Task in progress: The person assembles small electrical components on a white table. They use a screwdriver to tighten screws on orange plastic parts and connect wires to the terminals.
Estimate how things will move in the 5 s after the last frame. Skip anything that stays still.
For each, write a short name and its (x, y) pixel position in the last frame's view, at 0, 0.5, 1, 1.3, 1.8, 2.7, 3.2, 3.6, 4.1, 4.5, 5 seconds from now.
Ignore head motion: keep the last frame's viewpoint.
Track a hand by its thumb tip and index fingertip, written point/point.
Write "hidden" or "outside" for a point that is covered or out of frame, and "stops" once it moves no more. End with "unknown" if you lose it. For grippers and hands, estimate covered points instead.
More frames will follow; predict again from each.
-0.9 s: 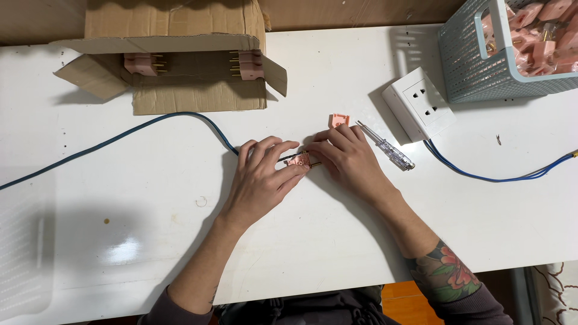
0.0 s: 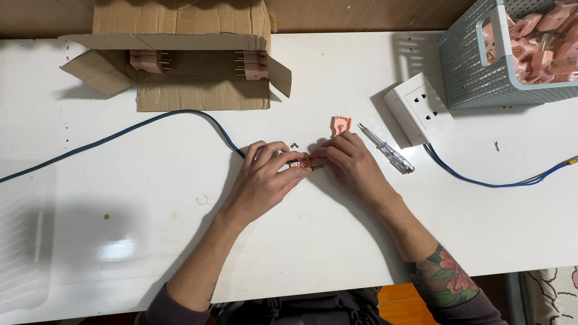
dark blue cable with loose wire ends: (152, 120) (151, 120) (150, 120) (155, 117) (156, 114) hidden hidden hidden (160, 126) (162, 125) (155, 126)
right hand: (315, 158)/(315, 157) (315, 159)/(315, 155) (317, 160)/(313, 159) (316, 159)/(316, 157) (338, 147)/(334, 139) (353, 157)/(356, 141) unknown

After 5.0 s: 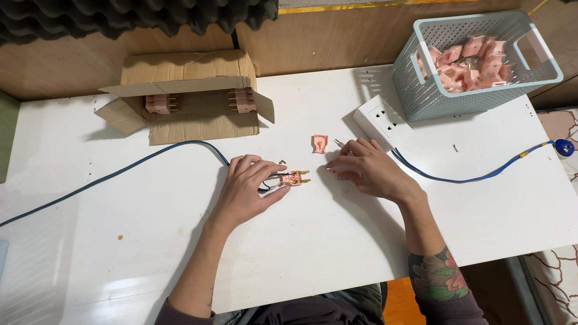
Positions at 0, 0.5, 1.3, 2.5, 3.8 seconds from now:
left hand: (286, 190)/(285, 171) (280, 184)/(281, 173) (280, 181)/(282, 176) stops
right hand: (336, 176)/(331, 169) (336, 178)/(330, 169) (335, 177)/(322, 168) (328, 180)/(323, 168) (300, 184)/(298, 170)

